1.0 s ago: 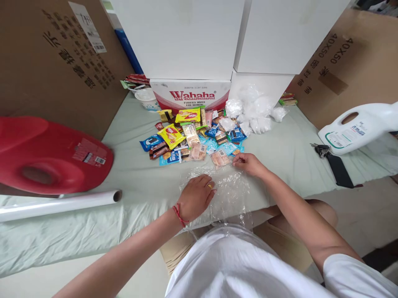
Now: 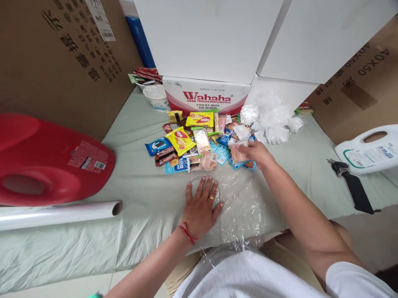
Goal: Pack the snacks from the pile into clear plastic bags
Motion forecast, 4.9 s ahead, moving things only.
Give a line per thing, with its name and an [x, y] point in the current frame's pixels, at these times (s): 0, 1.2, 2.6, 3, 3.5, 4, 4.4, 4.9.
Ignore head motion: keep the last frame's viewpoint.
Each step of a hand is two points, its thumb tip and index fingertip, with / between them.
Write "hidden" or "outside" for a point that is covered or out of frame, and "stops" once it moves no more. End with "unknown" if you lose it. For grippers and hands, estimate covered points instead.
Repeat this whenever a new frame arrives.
clear plastic film sheet: [236, 207] [236, 211] [228, 213] [228, 215] [228, 212] [234, 209] [230, 204] [233, 199]
pink snack packet: [239, 152] [220, 160] [231, 194] [233, 194] [230, 198] [235, 197] stops
pink snack packet: [208, 161] [218, 162] hidden hidden hidden hidden hidden hidden
left hand: [220, 202]/[217, 184] [219, 199]/[217, 182] [206, 191]/[211, 179] [206, 191]/[211, 180] [206, 191]/[210, 179] [198, 213]/[207, 206] [202, 245]/[211, 243] [192, 207]/[191, 211]
right hand: [232, 147]/[236, 150] [225, 165]/[225, 157] [237, 206]/[228, 184] [237, 204]/[229, 185] [234, 206]/[222, 189] [270, 209]/[260, 200] [262, 233]/[255, 226] [268, 196]/[264, 198]

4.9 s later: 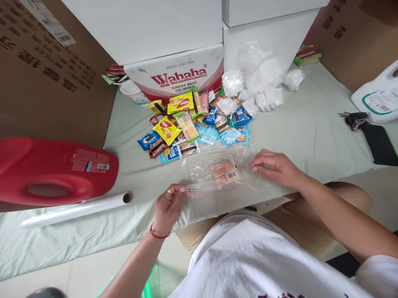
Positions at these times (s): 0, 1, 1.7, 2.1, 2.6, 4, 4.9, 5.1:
clear plastic film sheet: [221, 175] [216, 173] [218, 166] [217, 168] [217, 172] [216, 173] [237, 166] [235, 167]
left hand: [184, 189]/[186, 192] [222, 248]/[230, 251] [229, 182]/[235, 171] [226, 182]/[233, 171] [227, 184]/[233, 175] [197, 184]/[190, 188] [232, 174]/[235, 167] [229, 178]/[236, 171]
right hand: [254, 168]/[252, 170] [240, 165]/[242, 170] [224, 141]/[221, 142] [213, 150]/[214, 150] [229, 175]/[227, 176] [235, 185]/[235, 192] [262, 156]/[253, 154] [249, 156]/[252, 158]

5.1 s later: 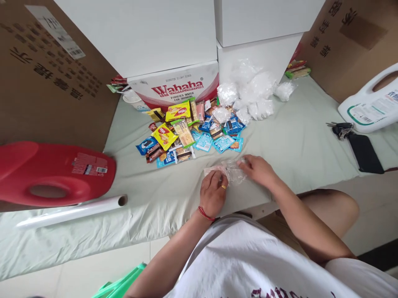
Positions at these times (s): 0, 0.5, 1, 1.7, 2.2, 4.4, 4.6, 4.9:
clear plastic film sheet: [228, 172] [228, 170] [217, 167] [222, 166] [218, 166] [299, 70] stops
pink snack packet: [216, 173] [218, 171] [217, 167] [221, 166] [218, 166] [299, 70] stops
clear plastic film sheet: hidden hidden hidden hidden [256, 109] [256, 109] [251, 111] [240, 123]
left hand: [221, 182]/[228, 176] [223, 182]/[231, 174] [210, 186]/[219, 175] [221, 197]/[222, 172] [211, 160]/[214, 156] unknown
right hand: [241, 162]/[244, 164] [234, 173]/[239, 174] [205, 171]/[204, 166] [217, 194]/[209, 185] [250, 173]/[244, 168] [266, 116]/[261, 114] [251, 121]/[245, 118] [236, 124]/[243, 128]

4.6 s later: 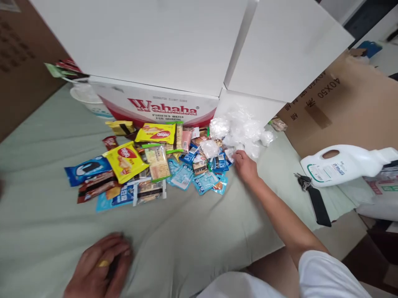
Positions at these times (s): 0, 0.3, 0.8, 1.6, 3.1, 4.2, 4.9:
clear plastic film sheet: [239, 151] [232, 169] [198, 212] [196, 212] [193, 208] [190, 215] [198, 214]
left hand: [123, 260]/[128, 252] [161, 236]/[165, 231] [186, 234]/[186, 229] [181, 225]/[183, 224] [186, 224]/[179, 230] [196, 240]/[186, 214] [146, 203]/[156, 199]
right hand: [238, 162]/[232, 157] [231, 175]/[235, 176] [201, 211]/[209, 215] [192, 224]/[201, 220] [214, 202]/[212, 197] [195, 221]/[193, 220] [231, 218]/[235, 216]

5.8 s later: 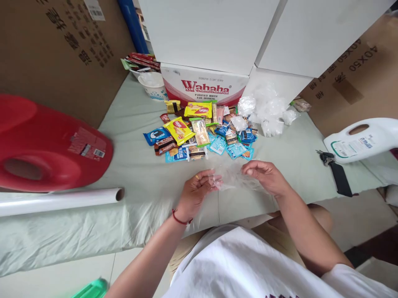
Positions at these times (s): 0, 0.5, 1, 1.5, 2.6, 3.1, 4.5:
clear plastic film sheet: [230, 176] [225, 186] [229, 205] [223, 196] [212, 194] [226, 191] [224, 191]
green-edged cracker packet: [200, 132] [200, 132] [200, 132] [200, 132] [200, 132] [200, 132] [217, 112]
left hand: [216, 180]/[214, 173] [218, 193]/[213, 186] [187, 227]/[182, 218] [205, 199]/[212, 204] [201, 181]/[202, 171] [207, 171]/[205, 159] [207, 172]/[207, 159]
right hand: [249, 169]/[246, 171] [233, 186]/[229, 185] [227, 163]/[228, 165] [199, 162]/[197, 163] [227, 191]/[221, 175] [253, 173]/[248, 167] [215, 121]/[224, 112]

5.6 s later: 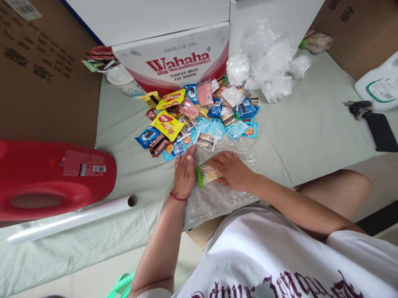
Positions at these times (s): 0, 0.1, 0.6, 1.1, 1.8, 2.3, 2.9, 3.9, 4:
clear plastic film sheet: [221, 186] [219, 187] [220, 182] [218, 184] [216, 167] [222, 166] [213, 174] stops
green-edged cracker packet: [210, 173] [209, 173] [219, 173] [219, 173] [219, 173] [222, 170] [215, 175] stops
left hand: [189, 156]/[196, 146] [184, 157]/[191, 145] [200, 208]/[200, 188] [185, 223]/[192, 220] [166, 180]/[167, 173] [216, 179]/[222, 171] [190, 174]/[186, 165] [198, 177]/[193, 168] [200, 180]/[196, 174]
right hand: [214, 181]/[207, 165] [217, 185]/[211, 167] [250, 202]/[245, 201] [254, 197]/[250, 199] [231, 142]/[229, 142] [217, 141]/[218, 140] [230, 187]/[225, 187] [231, 188]/[228, 189] [233, 192]/[226, 191]

